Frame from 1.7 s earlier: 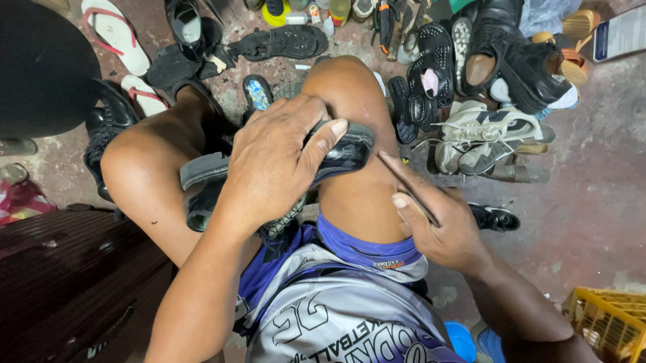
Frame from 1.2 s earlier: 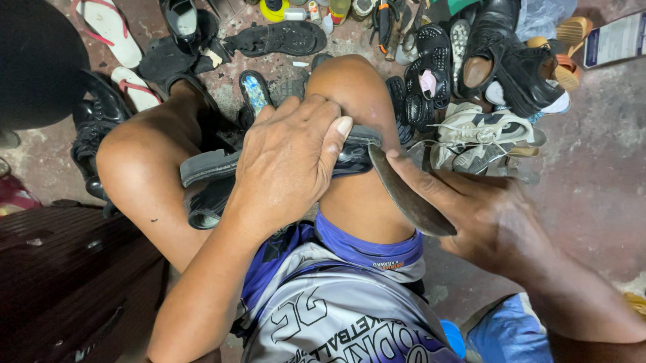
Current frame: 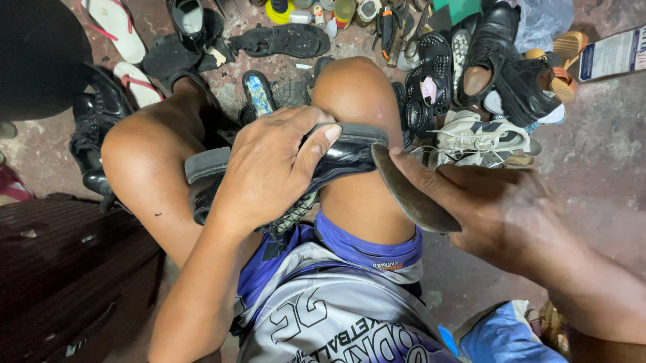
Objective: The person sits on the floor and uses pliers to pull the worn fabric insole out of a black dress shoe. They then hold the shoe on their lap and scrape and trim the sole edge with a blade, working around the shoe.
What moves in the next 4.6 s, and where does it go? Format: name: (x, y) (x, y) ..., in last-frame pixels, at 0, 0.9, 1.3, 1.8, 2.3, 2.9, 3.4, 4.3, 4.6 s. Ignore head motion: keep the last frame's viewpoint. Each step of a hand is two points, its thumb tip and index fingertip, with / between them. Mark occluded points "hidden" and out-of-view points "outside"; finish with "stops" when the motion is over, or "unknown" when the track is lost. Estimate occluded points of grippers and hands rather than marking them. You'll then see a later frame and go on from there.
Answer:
glossy black dress shoe: (285, 169) (292, 173) (280, 172) (285, 175) (289, 179) (287, 175) (295, 170) (283, 173) (272, 163)
wide curved metal blade: (416, 195) (431, 183) (402, 182) (419, 189) (419, 199) (433, 193) (436, 198) (424, 195) (419, 197)
left hand: (333, 130)/(326, 130) (339, 134)/(334, 133) (333, 130)/(323, 135) (342, 136)/(336, 133) (344, 152)/(336, 145) (345, 143)/(335, 140) (205, 190)/(218, 203) (256, 189)/(239, 180) (253, 179)/(229, 156)
right hand: (439, 213)/(396, 154) (423, 190)/(402, 154) (439, 203)/(393, 148) (401, 198)/(382, 156) (413, 213)/(392, 165) (422, 210)/(403, 165) (426, 212)/(413, 171) (415, 209)/(402, 170) (407, 207)/(400, 169)

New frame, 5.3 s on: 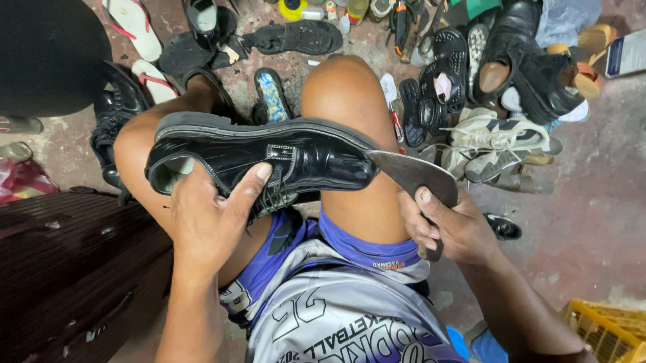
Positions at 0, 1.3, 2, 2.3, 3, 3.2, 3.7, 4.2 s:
glossy black dress shoe: (264, 158) (261, 166) (264, 167) (249, 164) (266, 167) (266, 168) (249, 169) (264, 170)
wide curved metal blade: (419, 179) (412, 188) (401, 209) (398, 184) (411, 206) (399, 203) (401, 178) (410, 202)
left hand: (262, 167)/(242, 153) (262, 183)/(258, 165) (266, 187)/(264, 164) (255, 189)/(251, 163) (263, 186)/(263, 165) (266, 190)/(264, 168) (256, 197)/(249, 167) (254, 179)/(252, 162)
right hand: (421, 192)/(401, 202) (410, 203)/(408, 231) (399, 220)/(386, 173) (389, 192)/(386, 172) (400, 215)/(392, 180) (400, 210)/(382, 166) (395, 185)/(394, 208) (399, 208)/(388, 171)

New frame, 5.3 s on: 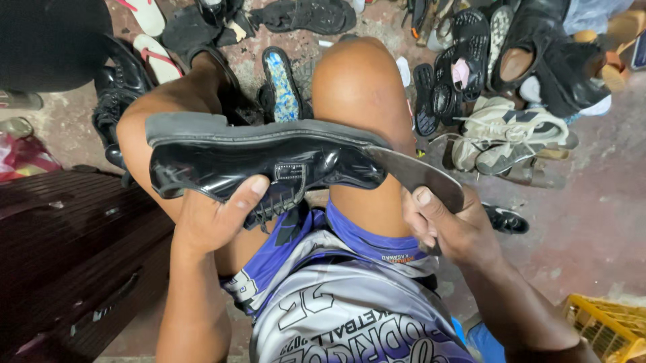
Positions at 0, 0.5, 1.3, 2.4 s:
glossy black dress shoe: (268, 164) (281, 166) (270, 184) (264, 155)
wide curved metal blade: (422, 179) (429, 194) (508, 176) (416, 194)
left hand: (260, 181)/(261, 156) (262, 178)/(265, 153) (245, 198)/(251, 167) (255, 161)/(257, 145)
right hand: (419, 191)/(406, 206) (423, 207)/(405, 168) (494, 194)/(474, 165) (409, 200)/(401, 165)

